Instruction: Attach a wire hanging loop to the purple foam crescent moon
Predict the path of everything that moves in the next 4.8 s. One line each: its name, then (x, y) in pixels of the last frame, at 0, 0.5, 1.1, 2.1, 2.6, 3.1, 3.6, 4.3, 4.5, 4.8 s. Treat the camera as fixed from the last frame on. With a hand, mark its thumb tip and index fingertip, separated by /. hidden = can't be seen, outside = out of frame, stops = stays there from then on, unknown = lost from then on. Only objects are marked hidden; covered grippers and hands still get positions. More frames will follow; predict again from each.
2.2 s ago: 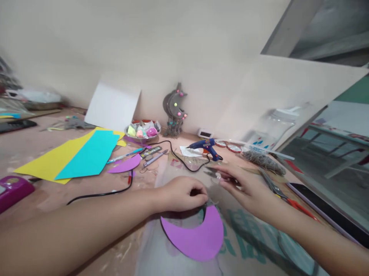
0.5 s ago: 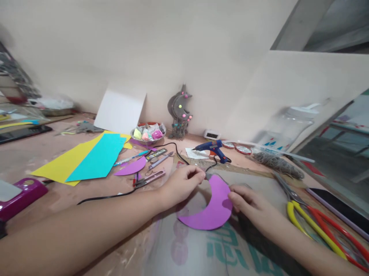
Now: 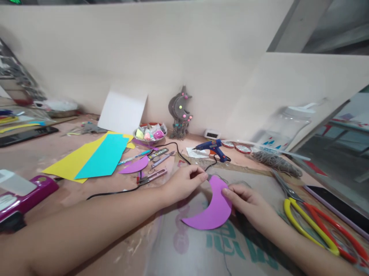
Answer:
large purple foam crescent moon with twine-wrapped tip: (214, 212) (215, 215) (210, 219) (212, 218) (210, 224) (210, 229) (209, 223) (211, 231) (212, 234) (207, 231)
small pink metal thread snips: (153, 177) (153, 177) (153, 177) (153, 177) (153, 177) (148, 176) (234, 188) (240, 204) (242, 205) (239, 207)
left hand: (208, 176)/(205, 182) (209, 178)/(207, 186) (212, 181)/(209, 189) (211, 186)/(207, 192) (208, 187)/(209, 194) (209, 189)/(206, 184) (210, 185)/(206, 196) (214, 195)/(208, 201) (213, 191)/(209, 198) (213, 189)/(206, 198)
right hand: (222, 190)/(230, 206) (231, 180)/(231, 189) (220, 191)/(224, 201) (219, 191)/(225, 202) (198, 165)/(196, 163) (150, 159)/(159, 165) (217, 187)/(227, 196) (222, 201)/(228, 214) (223, 202)/(229, 215) (221, 204)/(226, 216)

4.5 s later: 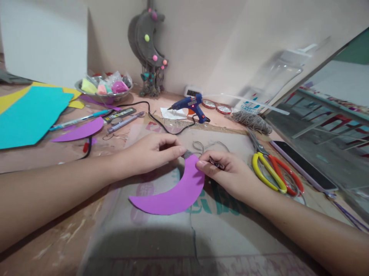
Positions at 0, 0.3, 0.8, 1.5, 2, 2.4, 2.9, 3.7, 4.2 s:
large purple foam crescent moon with twine-wrapped tip: (180, 195) (174, 193) (172, 204) (172, 202) (171, 201) (172, 202) (172, 203) (172, 203) (178, 189)
small pink metal thread snips: (216, 163) (213, 165) (198, 159) (198, 161) (197, 161) (197, 162) (196, 161) (198, 161) (213, 159)
left hand: (184, 151)/(180, 159) (185, 148)/(176, 160) (184, 154)/(176, 164) (185, 155)/(176, 165) (184, 155)/(177, 165) (184, 155)/(176, 164) (185, 154)/(175, 163) (184, 154)/(176, 163) (186, 143)/(179, 156)
right hand: (195, 162)/(201, 174) (193, 164)/(198, 175) (202, 164)/(194, 154) (199, 165)/(194, 156) (198, 165)/(193, 157) (198, 165)/(193, 159) (199, 165)/(193, 156) (202, 164)/(197, 156) (196, 159)/(202, 172)

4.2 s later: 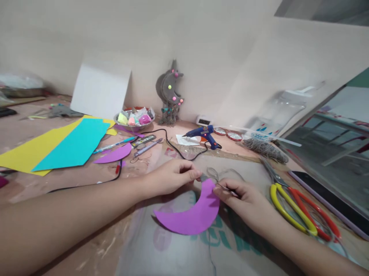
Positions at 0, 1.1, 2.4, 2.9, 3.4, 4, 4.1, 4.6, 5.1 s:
large purple foam crescent moon with twine-wrapped tip: (196, 218) (197, 217) (193, 232) (193, 235) (192, 231) (191, 235) (191, 233) (196, 227) (195, 224)
small pink metal thread snips: (227, 189) (228, 191) (228, 188) (214, 189) (213, 190) (213, 190) (212, 189) (231, 194) (231, 196)
left hand: (202, 172)/(196, 184) (203, 179)/(195, 188) (202, 180)/(193, 191) (202, 183)/(193, 192) (203, 182)/(194, 191) (203, 183)/(193, 192) (203, 182)/(193, 191) (205, 180)/(196, 189) (203, 185)/(193, 193)
right hand: (212, 188)/(218, 202) (212, 191)/(217, 201) (218, 195)/(214, 186) (219, 193)/(213, 187) (219, 193)/(213, 187) (218, 193)/(212, 187) (219, 193)/(213, 186) (212, 192)/(219, 204) (210, 193)/(214, 203)

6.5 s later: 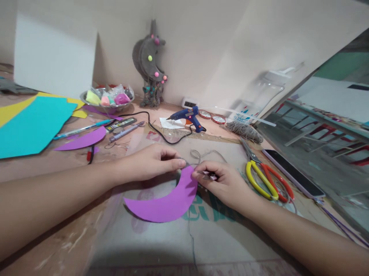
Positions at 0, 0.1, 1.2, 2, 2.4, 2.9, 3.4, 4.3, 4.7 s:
large purple foam crescent moon with twine-wrapped tip: (174, 204) (173, 202) (171, 203) (180, 194) (216, 157) (203, 162) (201, 170) (200, 185) (198, 187)
small pink metal thread snips: (210, 176) (210, 176) (197, 166) (218, 166) (243, 177) (199, 192) (197, 204) (196, 170) (195, 170)
left hand: (187, 165)/(176, 173) (188, 164)/(176, 173) (185, 165)/(175, 174) (187, 155)/(179, 164) (179, 135)/(175, 142) (185, 157)/(180, 167) (184, 159)/(176, 169) (183, 165)/(175, 172) (183, 164)/(173, 173)
right hand: (193, 177)/(194, 182) (192, 176)/(194, 182) (202, 169)/(193, 160) (201, 165)/(203, 160) (220, 162)/(225, 166) (203, 178)/(201, 178) (201, 187)/(198, 185) (199, 172)/(196, 165) (198, 173)/(195, 167)

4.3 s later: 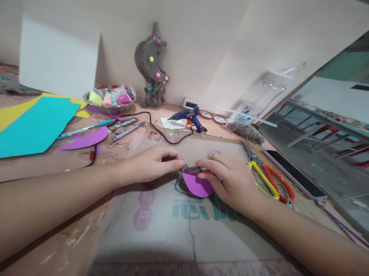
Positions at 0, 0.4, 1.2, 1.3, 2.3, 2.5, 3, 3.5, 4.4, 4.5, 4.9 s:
small pink metal thread snips: (197, 169) (195, 170) (198, 170) (197, 170) (193, 172) (197, 169) (194, 171) (196, 168) (206, 179) stops
right hand: (200, 172)/(197, 165) (198, 173)/(196, 167) (199, 174)/(197, 166) (199, 175)/(196, 167) (196, 175)/(194, 170) (199, 174)/(197, 167) (196, 175)/(194, 168) (198, 173)/(196, 165) (207, 173)/(200, 176) (207, 173)/(200, 176) (204, 175)/(200, 179)

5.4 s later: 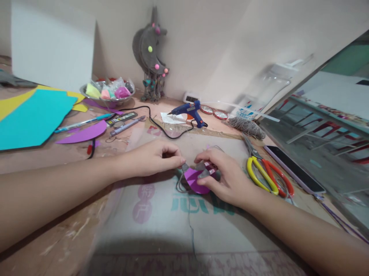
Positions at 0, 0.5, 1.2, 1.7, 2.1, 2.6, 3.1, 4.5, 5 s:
small pink metal thread snips: (206, 169) (196, 167) (194, 168) (196, 166) (193, 169) (193, 170) (207, 176) (202, 178) (199, 160)
right hand: (198, 174)/(195, 164) (198, 171)/(194, 163) (195, 171)/(193, 164) (197, 171)/(195, 162) (194, 173)/(193, 165) (196, 174)/(196, 167) (201, 169)/(196, 168) (199, 168)/(195, 172) (202, 164)/(194, 154)

